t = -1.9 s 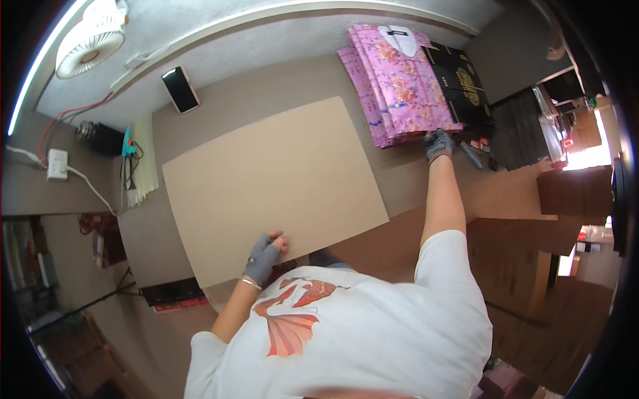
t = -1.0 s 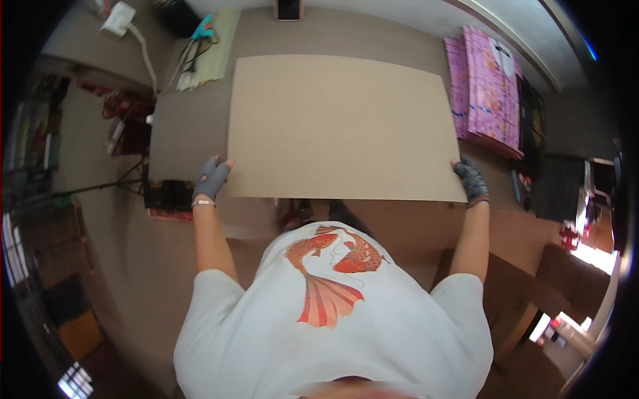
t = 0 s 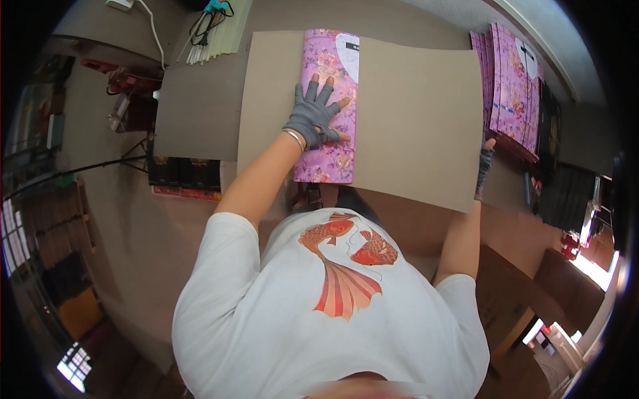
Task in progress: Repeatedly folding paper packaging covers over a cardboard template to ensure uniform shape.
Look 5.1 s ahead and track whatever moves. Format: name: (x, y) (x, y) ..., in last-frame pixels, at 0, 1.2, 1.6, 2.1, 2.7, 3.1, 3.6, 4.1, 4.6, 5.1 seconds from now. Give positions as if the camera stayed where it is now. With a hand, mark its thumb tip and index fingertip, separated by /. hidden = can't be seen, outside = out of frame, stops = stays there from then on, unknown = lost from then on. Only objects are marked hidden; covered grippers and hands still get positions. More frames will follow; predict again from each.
pink floral paper shirt cover: (367, 115) (354, 115) (357, 109) (357, 111) (354, 109) (357, 106) (351, 111) stops
left hand: (344, 140)/(345, 97) (329, 155)/(341, 95) (351, 142)/(353, 88) (346, 151)/(348, 98) (346, 146)/(347, 94) (351, 126)/(342, 79) (334, 41)/(318, 12) (316, 205)/(307, 167) (348, 177)/(334, 132) unknown
right hand: (490, 141)/(467, 119) (353, 135)/(363, 100) (359, 127)/(364, 99) (392, 34)/(405, 18) (370, 175)/(373, 154) (354, 121)/(360, 97) (356, 121)/(358, 95) (363, 113)/(367, 92) (386, 57)/(392, 46) (382, 107)/(382, 87)

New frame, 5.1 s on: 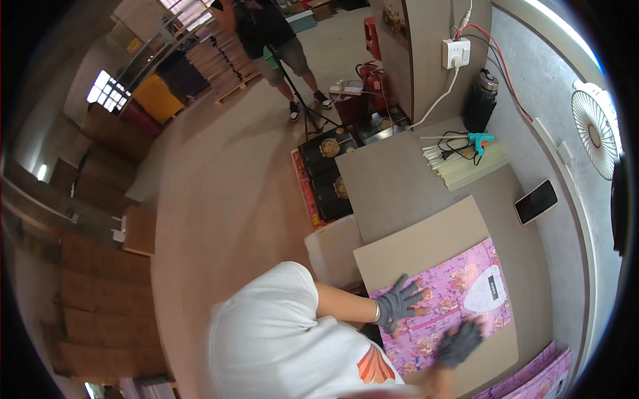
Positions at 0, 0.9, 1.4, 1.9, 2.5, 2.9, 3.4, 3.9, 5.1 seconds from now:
pink floral paper shirt cover: (442, 307) (447, 310) (443, 301) (443, 330) (474, 383) outside outside stops
pink floral paper shirt cover: hidden hidden hidden hidden (448, 309) (448, 309) (448, 309) (449, 316) (442, 323)
right hand: (455, 329)/(472, 319) (390, 356)/(411, 349) (401, 347)/(425, 358) (398, 364)/(395, 358) outside outside outside outside outside/(466, 390)

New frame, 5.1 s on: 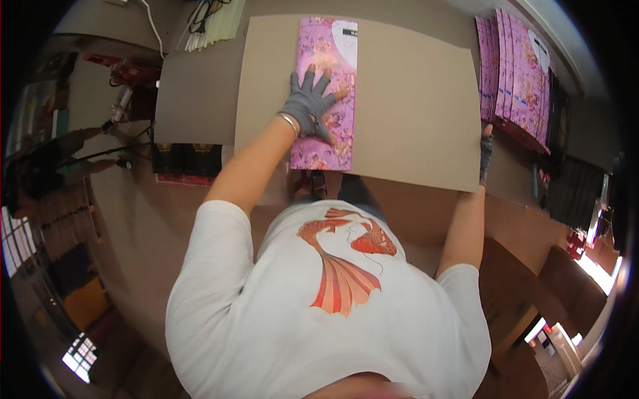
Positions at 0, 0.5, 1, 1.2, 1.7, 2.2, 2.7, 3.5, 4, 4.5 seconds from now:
pink floral paper shirt cover: (367, 100) (368, 101) (355, 97) stops
right hand: (488, 126)/(463, 111) (485, 119)/(465, 105) (356, 104)/(358, 80) (353, 104)/(356, 79) unknown

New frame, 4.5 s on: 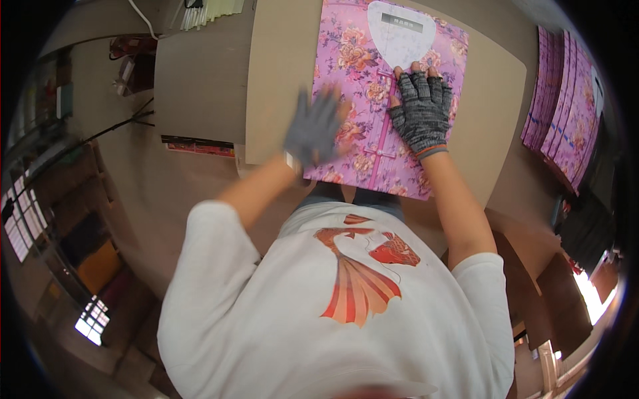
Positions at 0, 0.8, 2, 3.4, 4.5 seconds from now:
pink floral paper shirt cover: (387, 100) (401, 100) (577, 110) stops
pink floral paper shirt cover: hidden hidden (356, 80) (395, 88) (406, 105)
left hand: (352, 145)/(345, 96) (344, 185)/(355, 172) (243, 120)/(222, 106) (270, 91)/(260, 67) (356, 140)/(376, 74)
right hand: (395, 96)/(399, 70) (439, 193)/(433, 185) (515, 154)/(519, 152) (502, 160)/(507, 149) (525, 148)/(512, 125)

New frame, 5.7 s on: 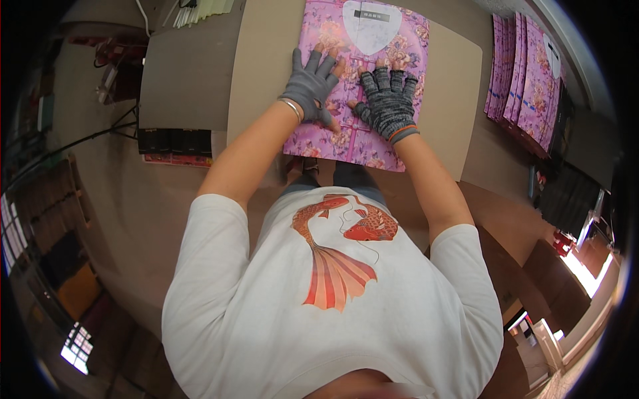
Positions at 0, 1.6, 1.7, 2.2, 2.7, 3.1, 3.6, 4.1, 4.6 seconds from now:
pink floral paper shirt cover: (358, 86) (369, 78) (369, 77) (365, 81) (371, 80) (388, 82) (528, 99) (538, 82) (538, 82)
left hand: (333, 128)/(342, 62) (358, 124)/(360, 74) (355, 121)/(360, 72) unknown
right hand: (354, 105)/(365, 70) (379, 102)/(383, 85) (374, 92)/(379, 69) (369, 100)/(374, 71) (389, 125)/(403, 103) (428, 159)/(427, 152) (511, 160)/(508, 162) (536, 143)/(534, 143) (448, 138)/(471, 132)

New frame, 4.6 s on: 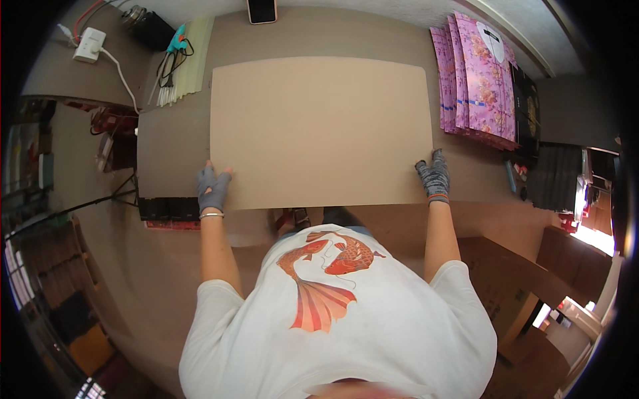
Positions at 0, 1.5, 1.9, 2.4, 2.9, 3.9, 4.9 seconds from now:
left hand: (230, 170)/(206, 162) (299, 183)/(310, 125) unknown
right hand: (416, 162)/(437, 150) (394, 127)/(395, 98) (319, 144)/(322, 120) (319, 145)/(324, 120) (333, 93)/(346, 67) (328, 144)/(331, 122) (337, 148)/(344, 127)

